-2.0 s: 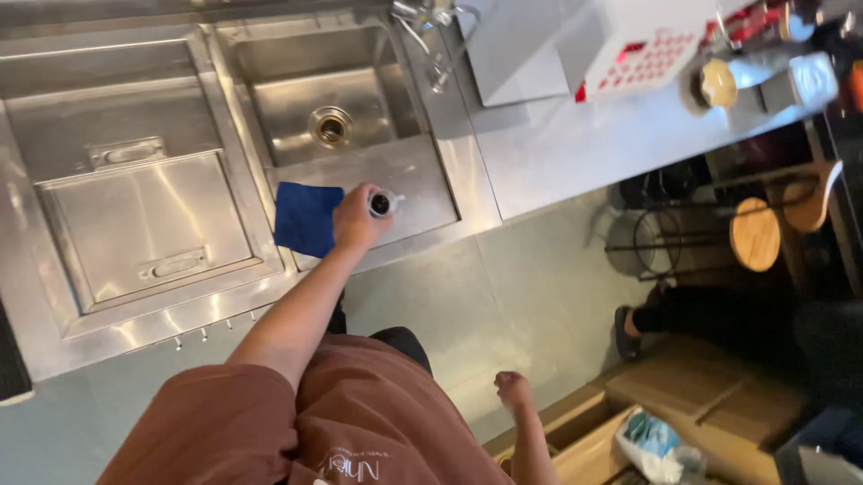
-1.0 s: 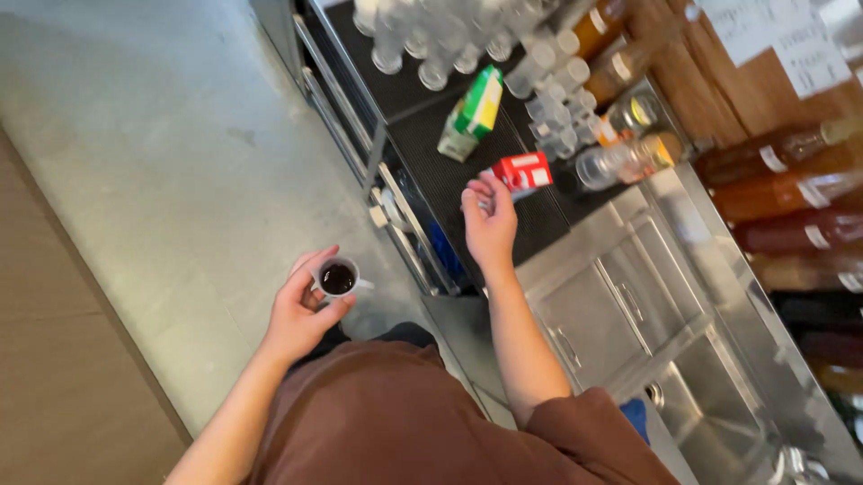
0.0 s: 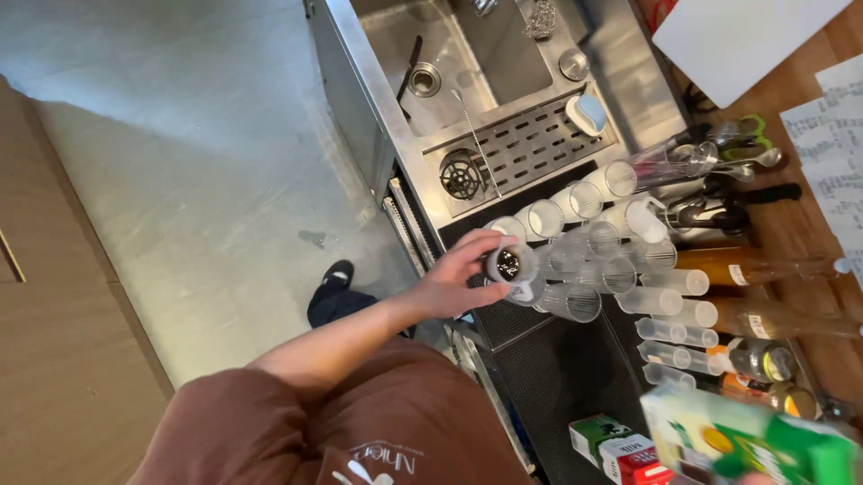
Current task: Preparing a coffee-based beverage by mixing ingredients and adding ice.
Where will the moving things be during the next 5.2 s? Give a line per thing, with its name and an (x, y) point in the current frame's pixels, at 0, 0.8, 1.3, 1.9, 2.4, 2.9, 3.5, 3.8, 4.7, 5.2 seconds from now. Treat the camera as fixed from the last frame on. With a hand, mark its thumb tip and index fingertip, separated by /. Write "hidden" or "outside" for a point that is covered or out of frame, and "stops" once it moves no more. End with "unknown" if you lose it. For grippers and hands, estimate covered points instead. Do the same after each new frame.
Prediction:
small plastic measuring cup: (508, 265) (489, 175) (493, 176) (501, 181) (498, 188) (498, 201) (504, 245) (493, 218) outside outside
green and yellow condensed milk carton: (748, 442) (577, 176) (587, 221) (590, 223) (584, 242) (553, 278) (514, 310) (525, 321) (543, 266) (543, 266)
left hand: (505, 290)/(514, 245) (461, 197)/(499, 153) (467, 197)/(503, 155) (474, 200)/(510, 160) (472, 207)/(507, 166) (470, 216)/(512, 179) (477, 255)/(519, 224) (469, 236)/(503, 198) (358, 1)/outside outside
right hand: (698, 414)/(735, 394) (565, 238)/(609, 187) (560, 270)/(590, 244) (580, 271)/(635, 217) (573, 279)/(631, 232) (544, 289)/(581, 272) (505, 312)/(528, 334) (513, 325)/(548, 353) (413, 153)/(396, 146) (550, 125)/(544, 131)

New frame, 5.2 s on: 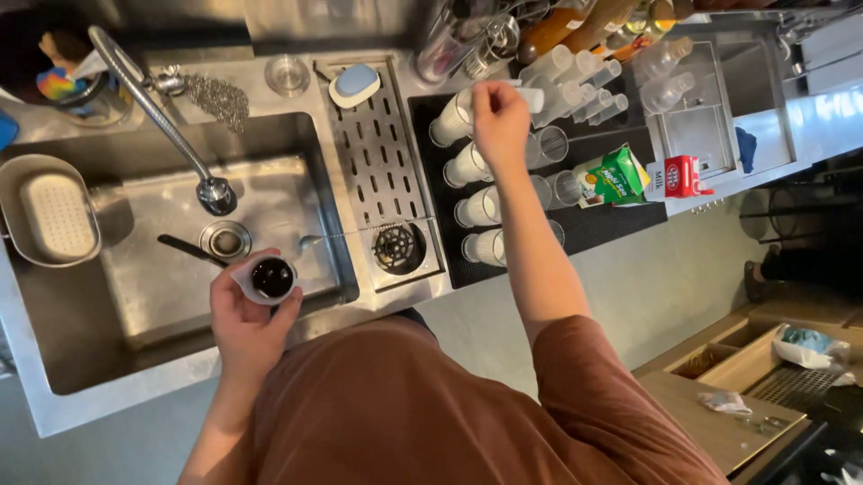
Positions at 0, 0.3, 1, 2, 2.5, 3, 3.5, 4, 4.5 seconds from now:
small plastic measuring cup: (270, 279) (280, 278) (294, 280) (310, 251) (359, 235) (343, 238) (332, 240) (327, 240) (319, 237)
long metal bar spoon with fork end: hidden hidden hidden (456, 157) (404, 216) (377, 200) (366, 209) (354, 209) (336, 206)
left hand: (297, 294)/(252, 263) (307, 294)/(264, 263) (319, 297)/(280, 265) (331, 272)/(298, 234) (358, 261)/(344, 219) (346, 266)/(328, 221) (341, 264)/(320, 222) (334, 265)/(313, 224) (330, 263)/(304, 221)
right hand: (477, 86)/(475, 92) outside (485, 27)/(485, 12) (450, 176)/(437, 203) (382, 225)/(376, 231) (368, 202)/(366, 217) (350, 202)/(363, 216) (334, 212)/(347, 225) (319, 202)/(328, 216)

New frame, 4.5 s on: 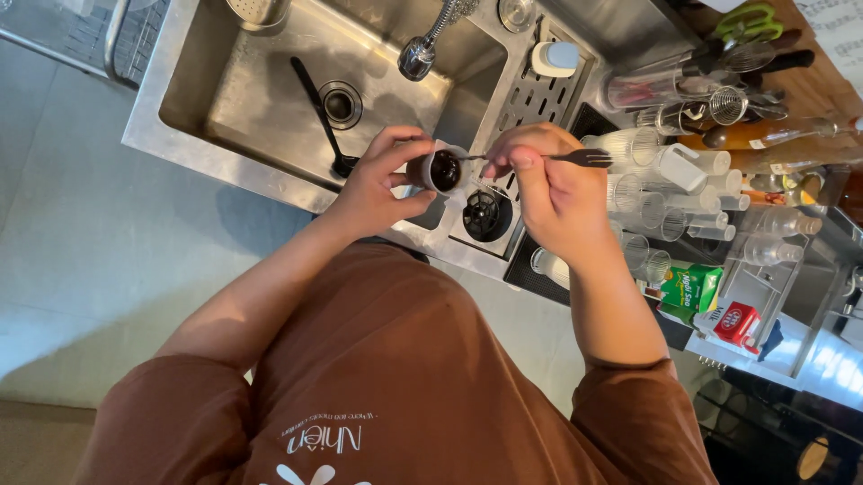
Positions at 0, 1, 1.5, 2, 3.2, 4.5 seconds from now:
small plastic measuring cup: (440, 170) (423, 163) (424, 156) (425, 155) (413, 136) (439, 119)
long metal bar spoon with fork end: (526, 158) (492, 130) (503, 135) (496, 144) (475, 115) (498, 94)
left hand: (432, 198)/(438, 147) (403, 194)/(428, 141) (422, 188)/(414, 135) (425, 183)/(412, 134) (426, 161)/(405, 123) (455, 146)/(430, 104)
right hand: (515, 145)/(507, 161) (485, 109)/(484, 125) (482, 135)/(481, 151) (488, 123)/(481, 146) (472, 108)/(466, 117) (495, 79)/(488, 98)

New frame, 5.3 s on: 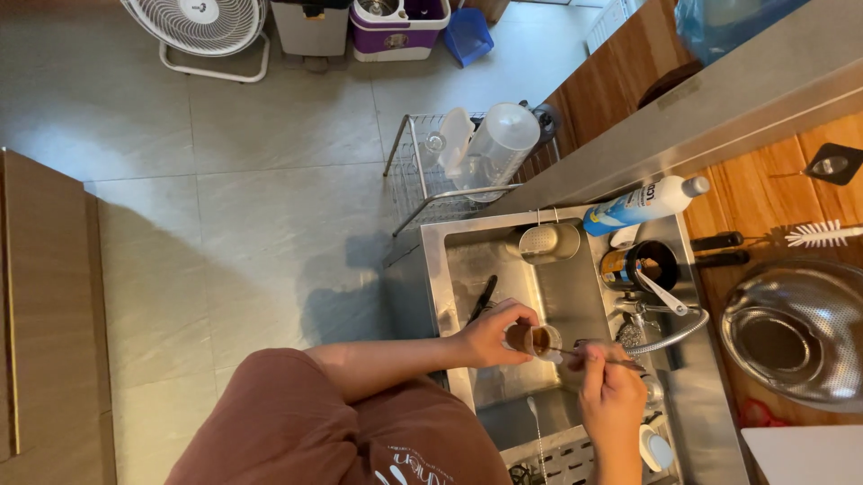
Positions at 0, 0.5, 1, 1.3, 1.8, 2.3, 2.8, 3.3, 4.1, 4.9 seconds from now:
small plastic measuring cup: (534, 339) (536, 338) (531, 334) (533, 331) (529, 312) (447, 270) (463, 284) (507, 294) (557, 362) outside
long metal bar spoon with fork end: (591, 356) (592, 360) (596, 357) (592, 353) (610, 380) (496, 328) hidden hidden hidden hidden
left hand: (528, 360)/(535, 326) (529, 358)/(536, 324) (527, 354)/(532, 321) (527, 351)/(532, 319) (525, 334)/(527, 302) (459, 291)/(443, 260) (466, 304)/(454, 268) (508, 312)/(505, 275) (514, 378)/(577, 335) unknown
right hand: (596, 347)/(587, 351) (598, 347)/(584, 351) (595, 345)/(582, 351) (601, 343)/(588, 348) (621, 376)/(612, 377) (499, 325)/(495, 328) (448, 355)/(453, 348) (520, 341)/(538, 305) (532, 366)/(578, 367) outside

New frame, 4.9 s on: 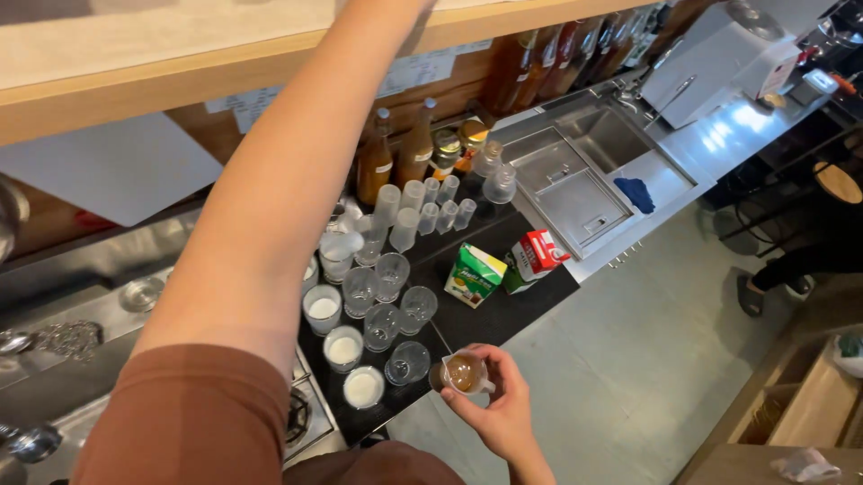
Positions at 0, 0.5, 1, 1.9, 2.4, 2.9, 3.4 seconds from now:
small plastic measuring cup: (461, 373) (478, 360) (513, 332) (560, 331) (546, 318) (521, 334) (499, 342)
tall ribbed clear glass: hidden hidden hidden (465, 329) (489, 348) (480, 345) (470, 346)
right hand: (446, 390)/(469, 352) (462, 377)/(491, 346) (497, 349)/(526, 315) (554, 352)/(566, 311) (546, 343)/(545, 298) (531, 352)/(509, 320) (509, 372)/(483, 323)

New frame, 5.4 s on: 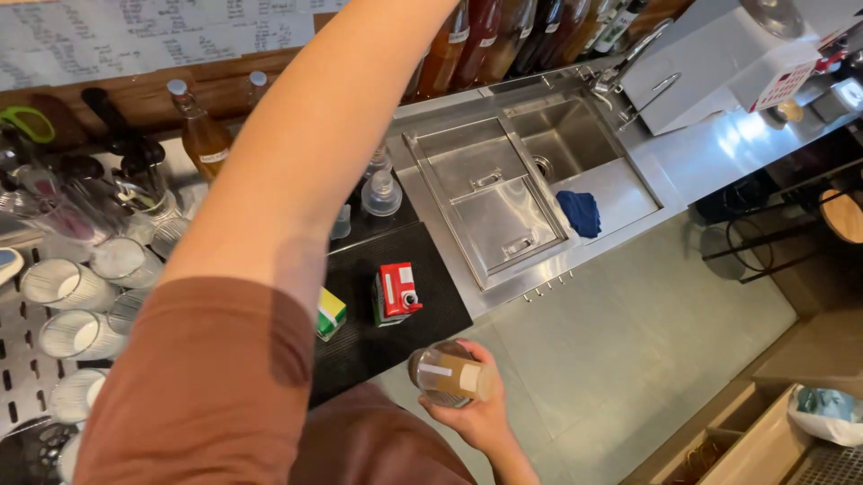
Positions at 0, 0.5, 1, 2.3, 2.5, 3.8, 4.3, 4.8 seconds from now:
small plastic measuring cup: (456, 376) (474, 347) (371, 355) outside outside outside hidden hidden
tall ribbed clear glass: (436, 370) (448, 344) (339, 360) outside outside outside (207, 481) (462, 406)
right hand: (420, 403)/(453, 344) (434, 379)/(464, 321) (347, 395)/(356, 317) outside (31, 433)/(0, 408) outside (433, 437)/(428, 469) (629, 351)/(613, 379)

